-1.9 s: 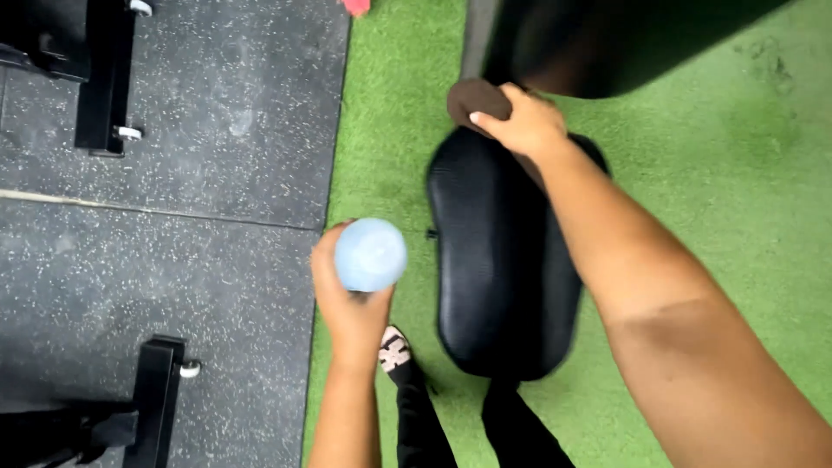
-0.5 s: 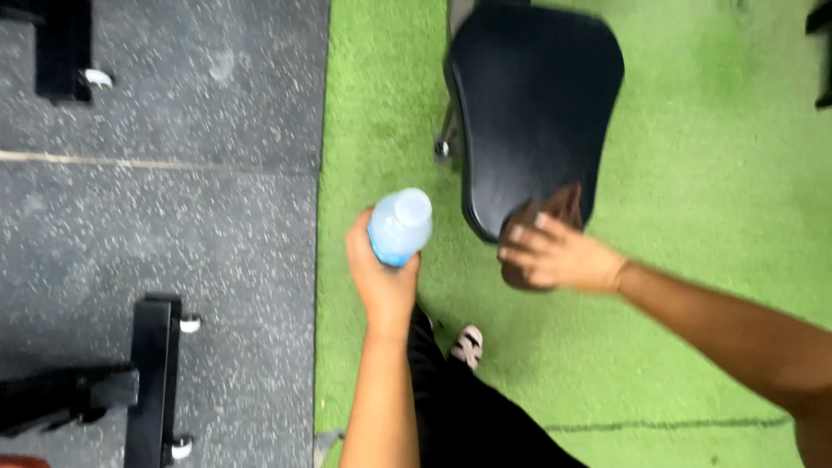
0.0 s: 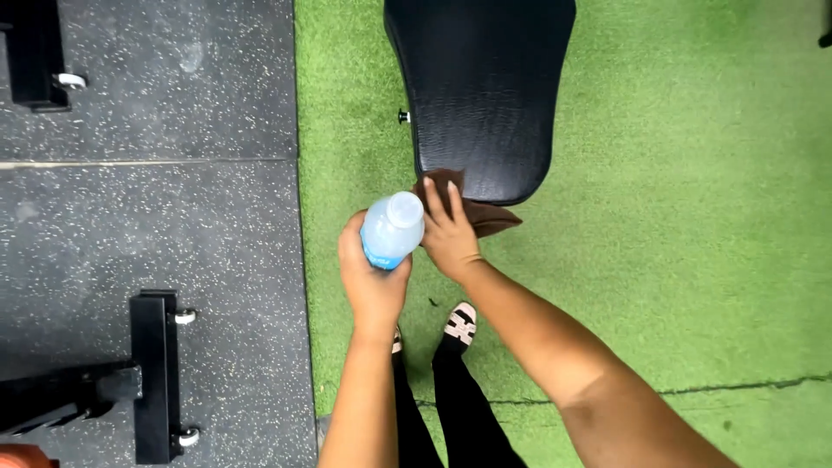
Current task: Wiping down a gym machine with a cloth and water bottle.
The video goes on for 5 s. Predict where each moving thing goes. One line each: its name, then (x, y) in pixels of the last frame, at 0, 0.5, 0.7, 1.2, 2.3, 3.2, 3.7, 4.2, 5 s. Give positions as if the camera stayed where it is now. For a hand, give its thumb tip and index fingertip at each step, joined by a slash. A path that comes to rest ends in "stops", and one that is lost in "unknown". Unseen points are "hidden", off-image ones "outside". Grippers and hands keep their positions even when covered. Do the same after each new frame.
plastic water bottle with blue label: (391, 231) (387, 237) (390, 238) (421, 205) (565, 35) outside outside outside outside
brown cloth: (463, 205) (562, 192) (553, 203) (506, 239) (531, 137) outside outside outside outside
left hand: (405, 249)/(366, 215) (403, 256)/(367, 216) (404, 259)/(370, 220) (435, 228)/(405, 183) (568, 61)/outside outside outside outside (576, 0)/outside
right hand: (425, 232)/(407, 205) (555, 193)/(584, 159) (575, 188)/(539, 170) (523, 227)/(513, 216) (521, 116)/(524, 94) outside outside outside outside

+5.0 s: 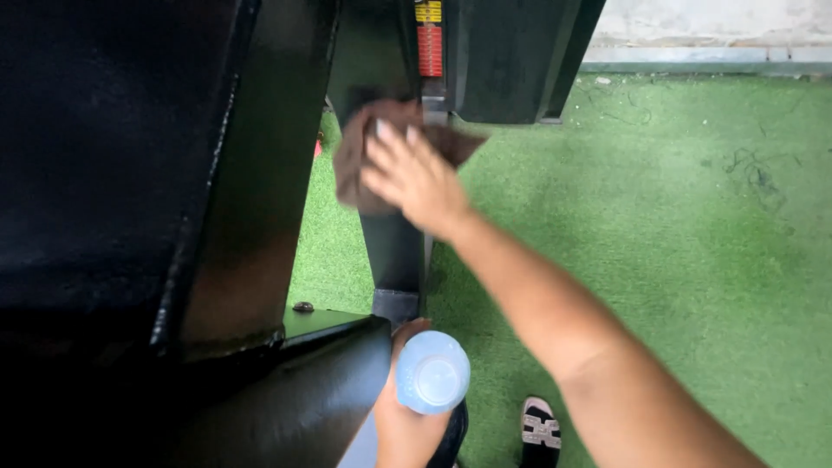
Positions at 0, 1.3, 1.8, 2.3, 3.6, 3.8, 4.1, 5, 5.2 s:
plastic water bottle with blue label: (432, 372) hidden hidden (413, 352) (462, 371) (447, 375) (146, 286) hidden hidden
brown cloth: (393, 153) (405, 282) (435, 194) (438, 267) (456, 25) outside outside outside hidden
right hand: (403, 176)/(361, 167) (409, 307)/(389, 299) (434, 227)/(444, 194) (438, 259)/(444, 247) (460, 14)/outside outside outside outside unknown

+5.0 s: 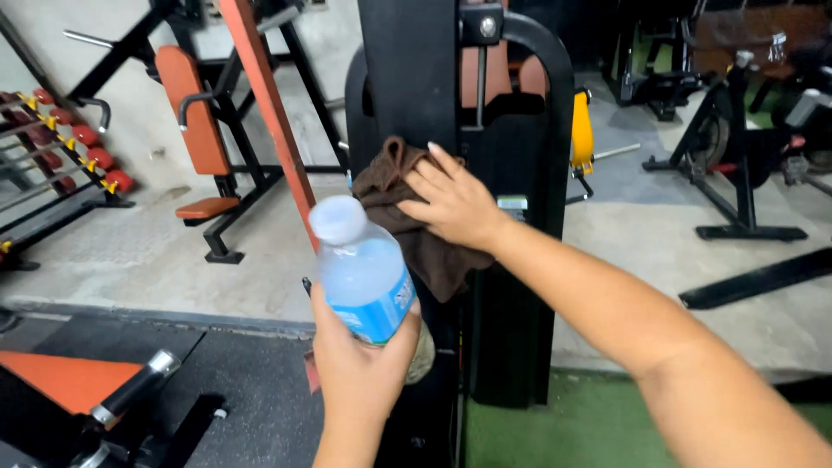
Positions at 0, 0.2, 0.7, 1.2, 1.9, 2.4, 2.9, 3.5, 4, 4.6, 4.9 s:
plastic water bottle with blue label: (364, 276) (371, 268) (371, 260) (360, 284) (362, 228) (362, 230) (378, 251) (366, 228) (368, 283) (372, 282) (363, 289)
brown cloth: (416, 214) (413, 79) (425, 125) (406, 65) outside outside (409, 70) (429, 159) (387, 106) (435, 67) (416, 222)
left hand: (415, 305)/(354, 270) (410, 289)/(349, 258) (399, 278)/(343, 250) (378, 291)/(338, 272) (391, 248)/(329, 224) (385, 249)/(331, 225) (389, 257)/(342, 239) (382, 255)/(329, 225) (381, 307)/(337, 270) (383, 320)/(337, 284) (378, 323)/(332, 291)
right hand: (423, 206)/(408, 193) (430, 109)/(396, 88) (419, 137)/(416, 98) unknown

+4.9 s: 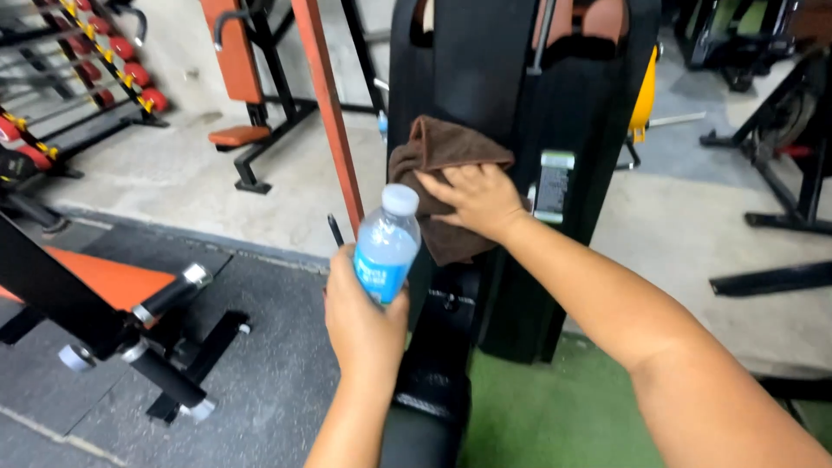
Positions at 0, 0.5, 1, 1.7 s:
plastic water bottle with blue label: (386, 247) (379, 246) (378, 244) (286, 281)
brown cloth: (446, 182) (452, 185) (458, 378) (384, 344)
left hand: (398, 283)/(355, 245) (396, 282)/(350, 253) (393, 286)/(350, 250) (331, 317)/(265, 280)
right hand: (443, 218)/(417, 170) (448, 213)/(430, 201) (435, 371)/(407, 335) (403, 368)/(388, 340)

